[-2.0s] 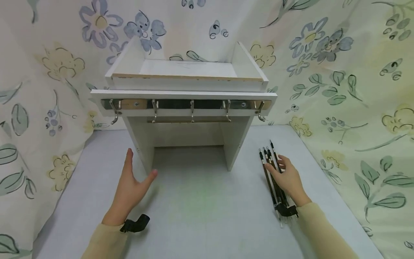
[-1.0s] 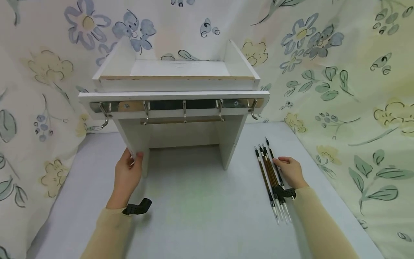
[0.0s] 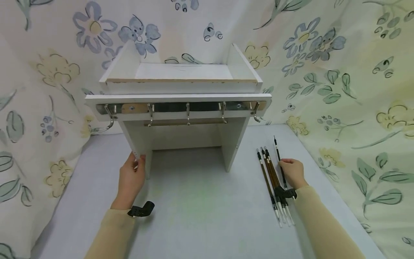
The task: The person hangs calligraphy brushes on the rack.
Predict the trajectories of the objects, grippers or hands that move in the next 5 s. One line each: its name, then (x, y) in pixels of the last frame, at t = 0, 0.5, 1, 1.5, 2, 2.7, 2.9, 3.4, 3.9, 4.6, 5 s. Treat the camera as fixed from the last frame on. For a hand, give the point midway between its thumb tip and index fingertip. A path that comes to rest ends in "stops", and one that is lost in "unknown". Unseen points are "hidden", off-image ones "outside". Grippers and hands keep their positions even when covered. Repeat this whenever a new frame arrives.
slim black calligraphy brush: (281, 167) (290, 152) (281, 153) (269, 159) (266, 160) (271, 153) (269, 155) (267, 153) (267, 153) (265, 153) (261, 155)
right hand: (282, 162) (290, 149) (279, 153) (267, 163) (264, 165) (270, 158) (269, 159) (268, 158) (268, 158) (266, 159) (260, 160)

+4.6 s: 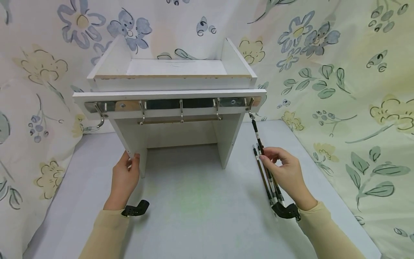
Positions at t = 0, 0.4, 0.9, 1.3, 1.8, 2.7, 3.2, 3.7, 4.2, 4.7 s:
slim black calligraphy brush: (261, 150) (256, 152) (243, 146) (241, 145) stops
olive-brown calligraphy brush: (272, 176) (272, 176) (272, 176) (272, 176) (272, 176) (272, 176) (273, 176) (273, 176) (279, 164) (276, 152)
right hand: (262, 156) (255, 157) (240, 154) (237, 154) (245, 152) (271, 163) (271, 166) (271, 166) (277, 157) (276, 147)

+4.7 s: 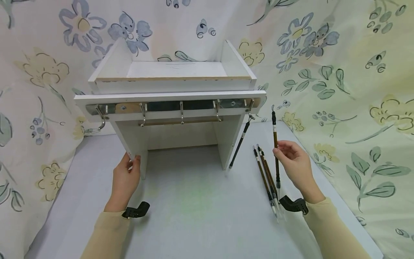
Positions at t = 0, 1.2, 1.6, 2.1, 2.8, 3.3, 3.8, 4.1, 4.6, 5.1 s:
olive-brown calligraphy brush: (276, 153) (256, 154) (242, 156) (238, 156) (238, 156) (229, 155) (218, 152) (215, 150) stops
right hand: (276, 147) (256, 154) (242, 159) (237, 157) (237, 157) (229, 158) (216, 157) (214, 154) (214, 154) (224, 158)

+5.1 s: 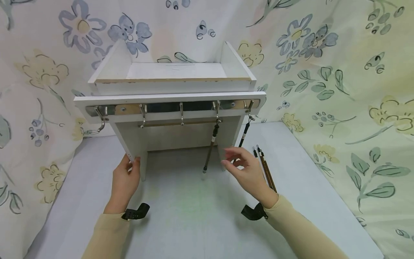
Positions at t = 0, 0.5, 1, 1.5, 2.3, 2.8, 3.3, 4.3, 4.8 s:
brown calligraphy brush: (271, 179) (271, 179) (271, 179) (271, 179) (272, 179) (272, 180) (273, 172) (269, 156) (266, 153)
right hand: (224, 159) (253, 160) (264, 161) (269, 168) (268, 170) (268, 170) (271, 165) (267, 148) (264, 148)

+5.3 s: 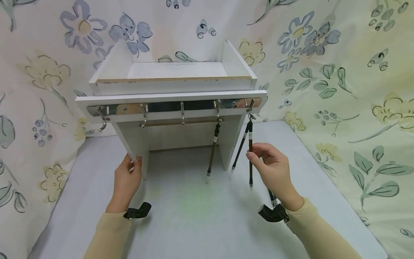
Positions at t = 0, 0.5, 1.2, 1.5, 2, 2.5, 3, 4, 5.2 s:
brown calligraphy brush: (251, 154) (226, 155) (201, 158) (200, 157) (200, 156) (201, 157) (192, 156) (186, 149) (186, 149)
right hand: (250, 153) (224, 156) (200, 158) (197, 157) (197, 157) (198, 157) (189, 156) (188, 156) (252, 163)

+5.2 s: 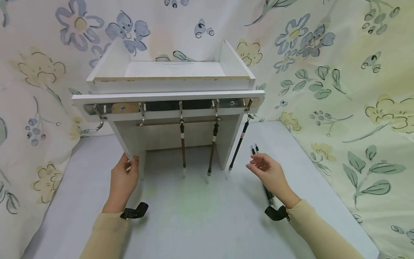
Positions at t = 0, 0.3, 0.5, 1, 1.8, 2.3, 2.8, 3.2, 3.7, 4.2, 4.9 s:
reddish-brown calligraphy brush: (266, 175) (266, 175) (266, 175) (266, 175) (266, 173) (266, 172) (269, 165) (269, 160) (274, 152) (273, 147) (261, 152)
right hand: (249, 163) (258, 164) (263, 166) (265, 169) (265, 170) (265, 170) (267, 164) (267, 159) (271, 152) (268, 151) (250, 158)

